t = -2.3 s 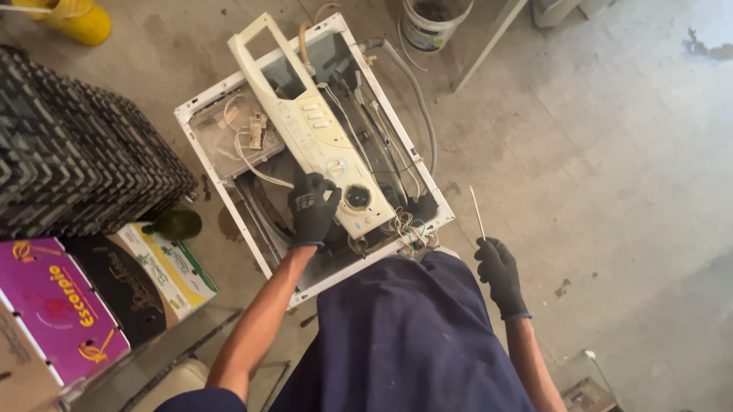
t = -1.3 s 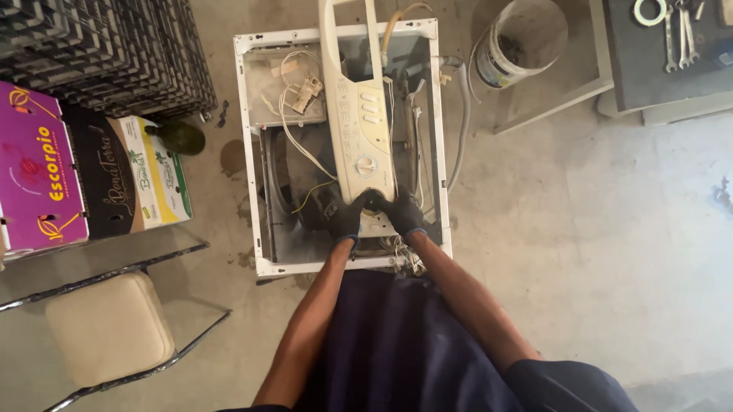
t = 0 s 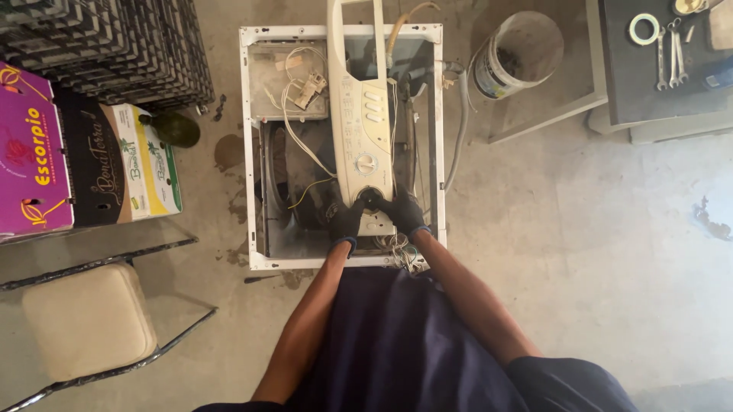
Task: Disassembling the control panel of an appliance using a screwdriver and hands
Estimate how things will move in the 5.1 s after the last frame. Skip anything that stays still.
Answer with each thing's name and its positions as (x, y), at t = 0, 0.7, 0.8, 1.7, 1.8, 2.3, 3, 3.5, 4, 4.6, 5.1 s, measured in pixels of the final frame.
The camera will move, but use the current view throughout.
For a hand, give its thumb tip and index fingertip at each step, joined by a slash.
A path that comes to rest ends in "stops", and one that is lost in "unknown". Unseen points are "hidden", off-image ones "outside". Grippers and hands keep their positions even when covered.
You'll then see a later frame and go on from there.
screwdriver: hidden (375, 193) (376, 191) (399, 226) (399, 222) (390, 217) (388, 213) (410, 224) (435, 237) (435, 232) (426, 240)
round black dial knob: (370, 199) hidden hidden (378, 197) (378, 197) (378, 197) (378, 197) (376, 196) (375, 198) (395, 227) (391, 241)
left hand: (365, 193)/(337, 182) (374, 207)/(376, 214) (370, 199)/(379, 207) (361, 195)/(331, 177) (366, 192)/(335, 171) (370, 194)/(358, 168) (368, 201)/(372, 195) (377, 195)/(377, 186) (377, 205)/(378, 191) (375, 234)/(416, 215) (365, 252)/(410, 224)
right hand: (370, 194)/(391, 188) (367, 193)/(373, 194) (367, 188)/(374, 194) (401, 233)/(404, 225) (396, 236)/(400, 221) (388, 230)/(393, 224) (387, 226)/(387, 226) (405, 228)/(400, 215) (432, 245)/(433, 226) (433, 248)/(433, 230) (429, 260)/(428, 242)

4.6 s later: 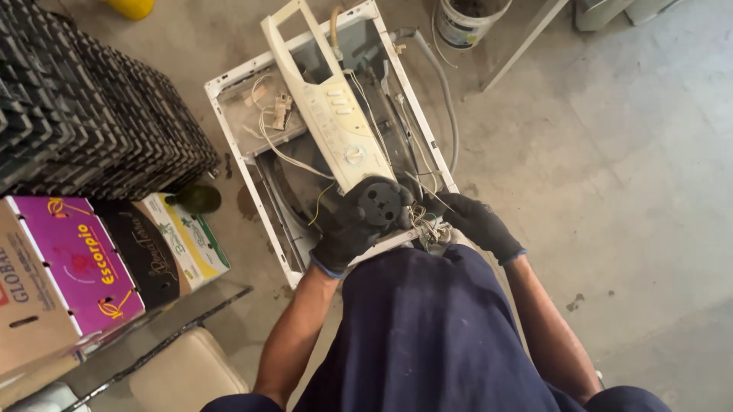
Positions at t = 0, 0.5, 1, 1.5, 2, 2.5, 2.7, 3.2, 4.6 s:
screwdriver: (433, 196) (430, 207) (434, 218) (433, 219) (432, 219) (432, 219) (431, 218) (423, 209) (448, 191)
round black dial knob: (379, 203) (376, 216) (325, 222) (323, 222) (322, 220) (322, 219) (324, 215) (318, 194) (308, 158)
left hand: (362, 215)/(397, 185) (353, 233)/(391, 194) (309, 232)/(331, 202) (308, 232)/(332, 203) (306, 229)/(330, 202) (307, 226)/(331, 199) (307, 224)/(332, 200) (303, 202)/(330, 180) (294, 163)/(318, 148)
right hand: (436, 211)/(431, 194) (440, 224)/(434, 208) (442, 231)/(437, 217) (439, 232)/(436, 219) (438, 232)/(435, 220) (440, 233)/(436, 220) (440, 233)/(436, 219) (429, 222)/(428, 208) (446, 197)/(443, 215)

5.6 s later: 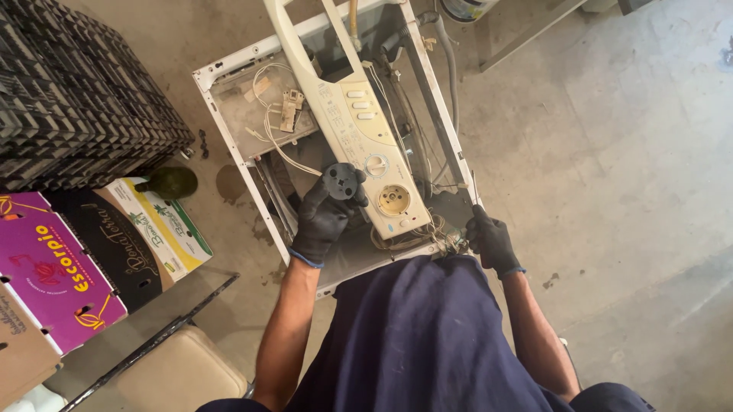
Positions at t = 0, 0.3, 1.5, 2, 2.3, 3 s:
round black dial knob: (340, 181) (343, 183) (396, 199) stops
left hand: (325, 186)/(352, 166) (327, 185)/(356, 171) (403, 206)/(388, 199) (406, 202)/(383, 195) (406, 201)/(382, 197) (392, 196)/(382, 190)

